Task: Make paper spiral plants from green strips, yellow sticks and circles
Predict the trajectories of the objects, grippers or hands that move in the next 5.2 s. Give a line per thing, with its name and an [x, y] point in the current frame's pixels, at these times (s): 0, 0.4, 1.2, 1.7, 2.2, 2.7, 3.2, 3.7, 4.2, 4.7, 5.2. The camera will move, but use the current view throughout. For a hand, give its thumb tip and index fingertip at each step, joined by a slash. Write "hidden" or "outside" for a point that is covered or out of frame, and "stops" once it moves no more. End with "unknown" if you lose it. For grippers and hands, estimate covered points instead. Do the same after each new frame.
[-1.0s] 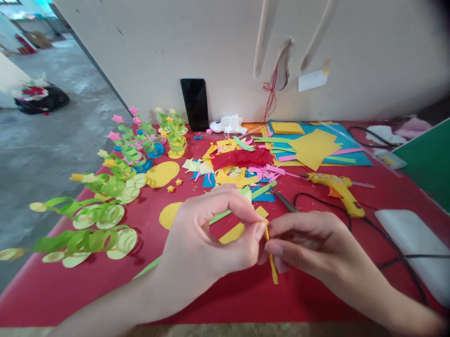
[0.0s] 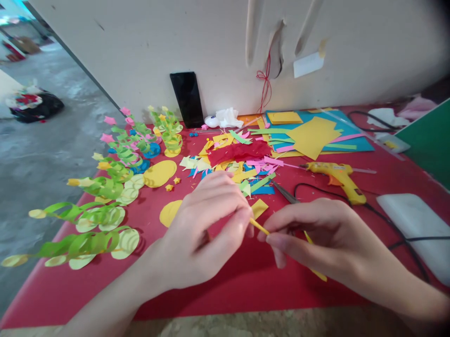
thin yellow paper stick: [266, 232] [266, 235] [295, 261] [281, 229] [248, 253] [227, 246] [227, 248] [240, 228] [245, 226] [247, 229] [230, 258]
yellow hot glue gun: [340, 175] [340, 175] [340, 175] [340, 175] [340, 174] [376, 154] [310, 195] [306, 199] [308, 198] [310, 198] [307, 200]
left hand: [244, 210]/[245, 236] [248, 219]/[249, 240] [249, 214]/[254, 221] [262, 207]/[272, 198] [241, 215]/[241, 217] [239, 219]/[243, 224] [239, 223]/[249, 232] [241, 227]/[255, 240] [243, 228]/[248, 241] [245, 231]/[250, 243] [245, 231]/[252, 242]
right hand: [269, 245]/[262, 247] [271, 249]/[259, 249] [268, 243]/[263, 245] [269, 213]/[259, 216] [340, 179]/[344, 168] [365, 171]/[370, 161] [299, 222]/[312, 202] [295, 226]/[309, 215] [296, 223]/[313, 215] [301, 221]/[314, 214] [303, 221]/[311, 205]

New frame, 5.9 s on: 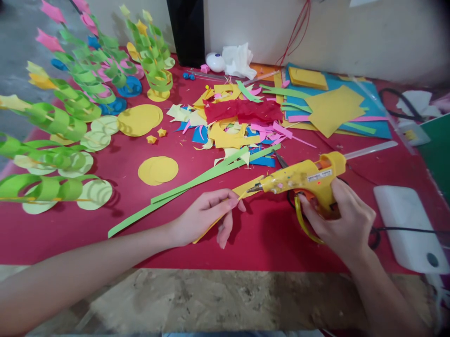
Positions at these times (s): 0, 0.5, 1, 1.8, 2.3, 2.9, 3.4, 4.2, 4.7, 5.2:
thin yellow paper stick: [215, 223] [215, 222] [214, 224] [215, 223] [215, 224] [224, 214] [235, 205] [240, 203] stops
yellow hot glue gun: [314, 177] [316, 177] [320, 176] [356, 155] [341, 162] hidden hidden [339, 161] stops
small yellow paper star: [162, 133] [162, 133] [162, 133] [162, 133] [162, 133] [162, 133] [165, 110] [275, 182] [255, 190] [253, 192]
right hand: [303, 197]/[316, 185] [305, 198]/[318, 186] [307, 197]/[319, 186] [326, 176]/[354, 172] [324, 162]/[327, 149] [165, 128]/[151, 129] [174, 111]/[165, 111] [284, 193]/[277, 170] [266, 195]/[255, 189] [264, 199]/[255, 191]

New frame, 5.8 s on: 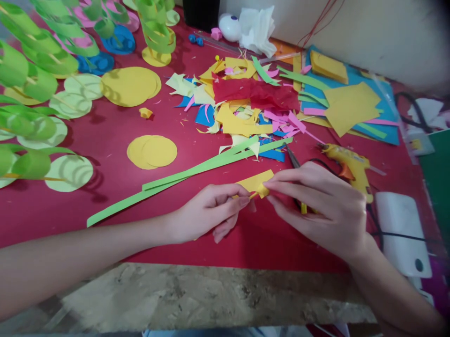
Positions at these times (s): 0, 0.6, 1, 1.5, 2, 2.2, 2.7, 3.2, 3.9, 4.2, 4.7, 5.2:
thin yellow paper stick: [250, 198] [250, 197] [255, 188] [268, 211] [270, 214] [269, 218] [228, 254] [226, 256] [224, 257] [225, 256] [238, 276] [235, 273]
small yellow paper star: [263, 190] [263, 190] [274, 179] [285, 195] [287, 203] [284, 210] [280, 214] [280, 215] [280, 216] [287, 214] [278, 222] [268, 226]
left hand: [248, 200]/[248, 214] [248, 199]/[249, 211] [255, 194]/[252, 204] [270, 219]/[260, 222] [272, 219]/[261, 239] [272, 222]/[261, 257] [270, 222]/[259, 264] [270, 222]/[257, 266] [270, 226]/[256, 271] [280, 226]/[254, 269] [267, 209]/[266, 210] [267, 223]/[266, 226]
right hand: [275, 197]/[269, 189] [290, 201]/[295, 190] [295, 196]/[288, 180] [290, 211]/[286, 173] [290, 212]/[281, 195] [290, 217]/[279, 202] [283, 215]/[279, 205] [285, 222]/[281, 209] [285, 223]/[280, 210] [290, 222]/[284, 206] [283, 229]/[270, 211] [274, 232]/[259, 217]

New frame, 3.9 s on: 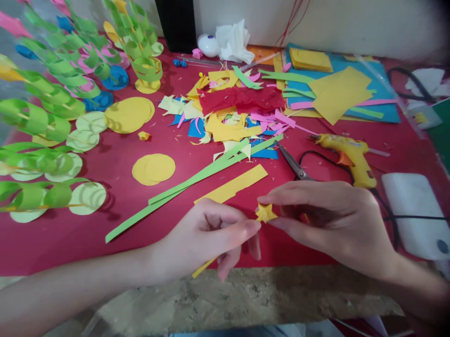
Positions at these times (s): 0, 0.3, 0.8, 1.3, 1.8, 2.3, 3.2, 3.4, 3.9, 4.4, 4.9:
thin yellow paper stick: [219, 256] [217, 254] [230, 270] [229, 268] [229, 260] [225, 256] [258, 220] [258, 220] [260, 218] [243, 224] [262, 209]
small yellow paper star: [265, 213] [269, 209] [262, 218] [256, 223] [255, 223] [255, 220] [272, 207] [271, 210] [270, 209] [284, 203] [303, 194]
left hand: [258, 223]/[251, 266] [263, 222]/[247, 264] [253, 207]/[253, 209] [255, 220]/[255, 223] [254, 222]/[255, 221] [252, 222]/[249, 221] [261, 223]/[260, 254] [259, 224]/[254, 255] [255, 223]/[251, 256] [258, 236]/[257, 229] [248, 222]/[259, 226]
right hand: [272, 218]/[263, 207] [277, 216]/[266, 202] [270, 224]/[255, 208] [263, 227]/[248, 215] [265, 229]/[249, 215] [262, 224]/[249, 213] [275, 214]/[266, 193] [274, 218]/[268, 195] [273, 214]/[263, 193] [287, 210]/[281, 195] [311, 216]/[334, 181]

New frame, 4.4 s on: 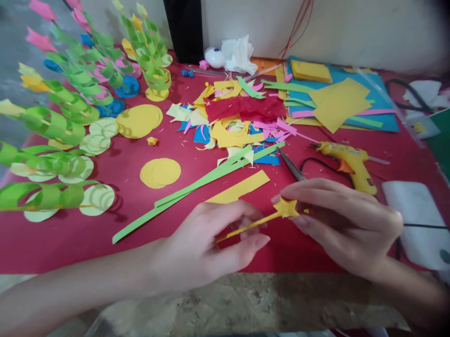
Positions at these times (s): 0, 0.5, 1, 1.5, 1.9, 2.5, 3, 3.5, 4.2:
thin yellow paper stick: [247, 227] [267, 214] hidden hidden hidden hidden hidden [193, 143] [178, 145]
small yellow paper star: [286, 208] [311, 201] hidden hidden hidden hidden hidden [176, 142] [166, 146]
left hand: [261, 239]/[261, 233] [253, 226]/[262, 230] unknown
right hand: [290, 215]/[284, 200] [312, 221]/[331, 190] [307, 246]/[291, 251] unknown

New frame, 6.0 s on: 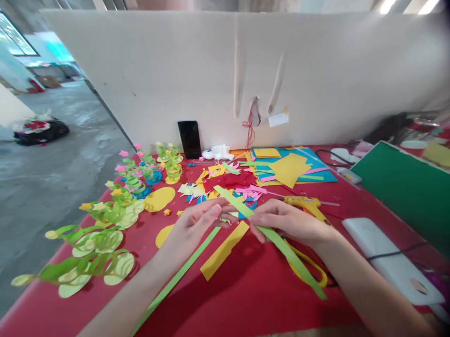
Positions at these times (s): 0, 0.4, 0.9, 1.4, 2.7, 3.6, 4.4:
long green paper strip: [275, 238] [262, 265] [242, 228] [242, 233] [306, 271] [293, 272] [292, 277]
left hand: [219, 206]/[231, 204] [233, 218]/[237, 222] [231, 222]/[242, 217] [227, 226]/[237, 221] [232, 242]/[246, 237] [236, 243]/[237, 249] [232, 243]/[244, 239]
right hand: [251, 218]/[266, 245] [236, 226]/[244, 244] [245, 233]/[258, 251] [242, 236]/[249, 248] [239, 242]/[240, 244] [242, 258]/[239, 247] [238, 243]/[240, 245]

